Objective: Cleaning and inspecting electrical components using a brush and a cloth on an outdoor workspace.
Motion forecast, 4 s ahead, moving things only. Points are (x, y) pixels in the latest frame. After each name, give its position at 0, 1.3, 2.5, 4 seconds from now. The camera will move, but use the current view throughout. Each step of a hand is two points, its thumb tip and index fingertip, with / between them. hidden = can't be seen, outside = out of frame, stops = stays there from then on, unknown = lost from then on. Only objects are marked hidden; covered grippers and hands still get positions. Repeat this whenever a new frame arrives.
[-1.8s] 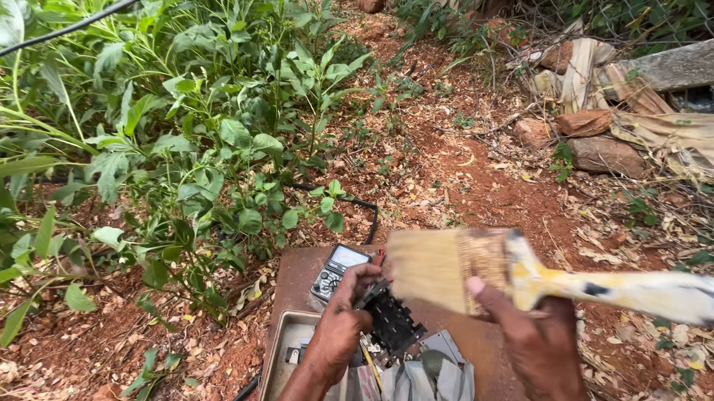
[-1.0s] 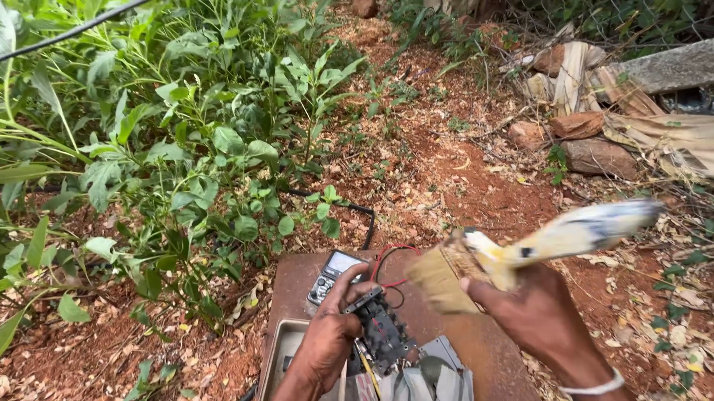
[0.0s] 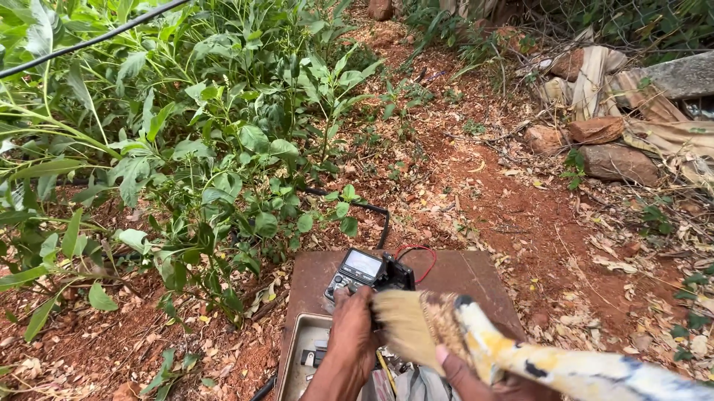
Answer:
paint-stained wide paintbrush: (485, 343) (535, 294) (497, 278) (555, 282)
black finned electrical contactor block: (395, 278) (387, 296) (376, 294) (398, 295)
left hand: (364, 290)/(376, 294) (354, 301)/(372, 306) (343, 297)/(369, 307) (418, 329)/(385, 276)
right hand: (449, 350)/(473, 317) (478, 299)/(501, 299) (462, 295)/(473, 277) (492, 283)/(496, 271)

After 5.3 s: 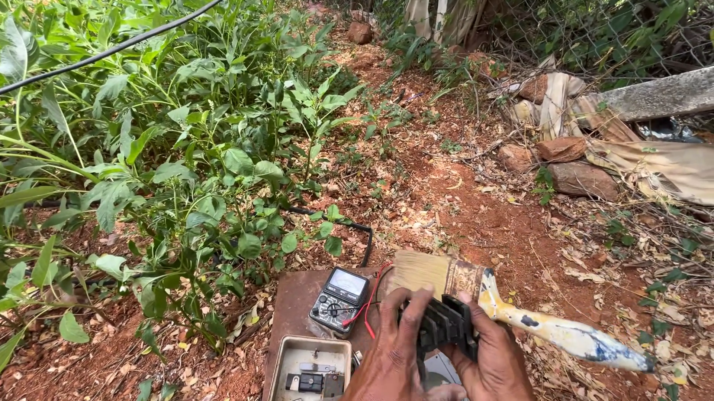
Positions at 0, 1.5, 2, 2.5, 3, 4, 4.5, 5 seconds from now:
paint-stained wide paintbrush: (492, 301) (498, 261) (501, 257) (523, 264) (544, 272) (501, 299) (485, 287) (498, 282)
black finned electrical contactor block: (444, 327) (421, 328) (389, 311) (377, 308) (378, 307) (384, 319) (438, 338) (412, 333)
left hand: (458, 384)/(423, 288) (414, 362)/(394, 301) (381, 339)/(370, 282) (369, 339)/(360, 278) (371, 342)/(365, 276) (418, 339)/(393, 279) (429, 360)/(381, 271) (406, 350)/(387, 291)
right hand: (472, 300)/(451, 301) (461, 285)/(472, 297) (455, 260)/(455, 265) (483, 265)/(482, 252) (506, 275)/(497, 280) (472, 312)/(474, 293) (450, 287)/(451, 298) (467, 299)/(468, 280)

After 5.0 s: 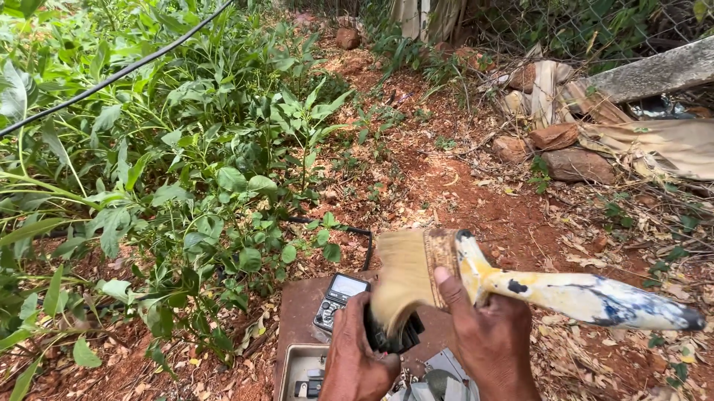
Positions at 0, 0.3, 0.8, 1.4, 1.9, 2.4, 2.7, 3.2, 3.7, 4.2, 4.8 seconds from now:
paint-stained wide paintbrush: (479, 274) (472, 299) (498, 272) (513, 264) (489, 256) (491, 269) (504, 296) (445, 313) (477, 320) (471, 296) (485, 286)
black finned electrical contactor block: (399, 332) (410, 352) (389, 325) (387, 325) (369, 310) (347, 315) (356, 311) (343, 329) (349, 299) (351, 304) (351, 305)
left hand: (395, 349)/(373, 292) (409, 339)/(384, 296) (400, 351)/(353, 270) (396, 347)/(353, 263) (371, 329)/(353, 285) (341, 311)/(362, 304) (335, 301)/(371, 308) (332, 303)/(369, 303) (326, 303)/(359, 290) (328, 306)/(360, 299) (323, 307)/(360, 292)
right hand: (450, 294)/(451, 274) (443, 313)/(447, 302) (461, 281)/(468, 288) (475, 267)/(480, 285) (461, 264)/(471, 279) (461, 278)/(456, 274) (465, 302)/(464, 283) (415, 318)/(419, 287) (442, 325)/(452, 294) (444, 317)/(455, 306) (458, 295)/(465, 317)

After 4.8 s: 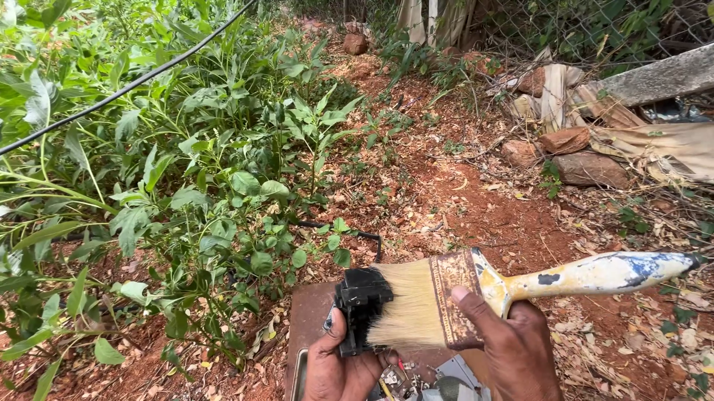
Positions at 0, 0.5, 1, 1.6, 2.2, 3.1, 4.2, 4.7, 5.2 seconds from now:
paint-stained wide paintbrush: (495, 290) (535, 279) (501, 296) (494, 276) (479, 280) (447, 313) (443, 358) (434, 372) (434, 372)
black finned electrical contactor block: (361, 307) (372, 316) (375, 335) (367, 346) (388, 346) (386, 334) (399, 375) stops
grey-white striped cloth: (450, 393) (450, 393) (450, 393) (450, 393) (450, 393) (450, 393) (450, 393) (435, 389) (439, 390)
left hand: (334, 309)/(370, 294) (350, 320)/(375, 305) (367, 319)/(363, 302) (348, 363)/(362, 300) (401, 377)/(375, 281) (395, 385)/(373, 289) outside/(384, 336) outside/(378, 346) (386, 400)/(386, 340)
right hand: (468, 298)/(475, 320) (505, 278)/(501, 269) (472, 309)/(466, 297) (466, 297)/(459, 274) (465, 300)/(471, 294) (447, 338)/(446, 308) (460, 379)/(457, 353) outside/(449, 370) (471, 400)/(461, 389)

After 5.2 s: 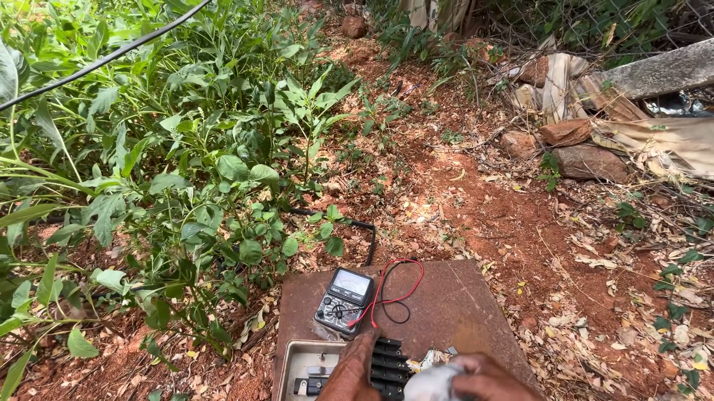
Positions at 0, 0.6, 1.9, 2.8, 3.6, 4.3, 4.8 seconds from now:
black finned electrical contactor block: (388, 369) hidden (404, 384) (411, 389) (409, 378) (427, 368) (390, 339)
grey-white striped cloth: (433, 385) (401, 371) (415, 362) (422, 363) (423, 345) (433, 341) (471, 312)
left hand: (378, 391)/(379, 331) (387, 383)/(388, 367) (382, 372)/(374, 367) (389, 373)/(375, 371) (397, 389)/(397, 338) (425, 383)/(408, 323) (404, 377)/(383, 301)
right hand: (463, 393)/(453, 382) (421, 367)/(415, 353) (435, 376)/(433, 373) (451, 377)/(442, 374) (433, 367)/(428, 357) (470, 335)/(473, 346) (582, 311)/(574, 311)

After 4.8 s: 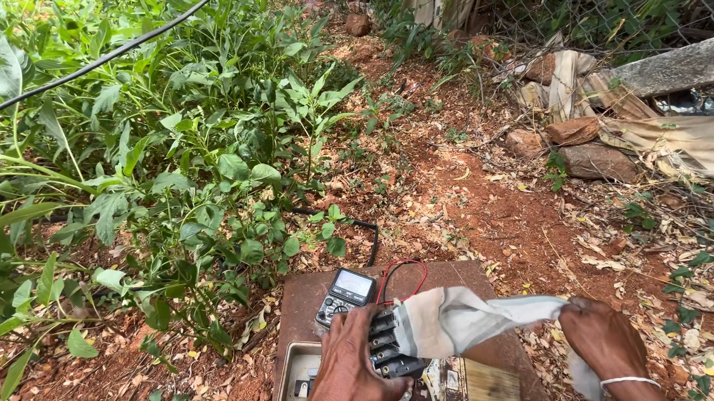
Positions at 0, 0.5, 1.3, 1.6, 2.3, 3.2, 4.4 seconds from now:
black finned electrical contactor block: (390, 346) (395, 350) (396, 348) (372, 311) (438, 340) (443, 353) (435, 372)
grey-white striped cloth: (474, 319) (538, 263) (405, 312) (400, 341) (421, 349) (422, 359) (396, 351)
left hand: (405, 385)/(383, 307) (413, 384)/(377, 305) (415, 375)/(388, 294) (397, 355)/(387, 310) (418, 354)/(392, 308) (444, 371)/(422, 328) (372, 319)/(395, 320)
right hand: (588, 317)/(580, 317) (635, 235)/(624, 228) (408, 331)/(413, 338) (396, 369)/(388, 350) (442, 316)/(442, 316) (456, 313)/(426, 324) (441, 336)/(426, 315)

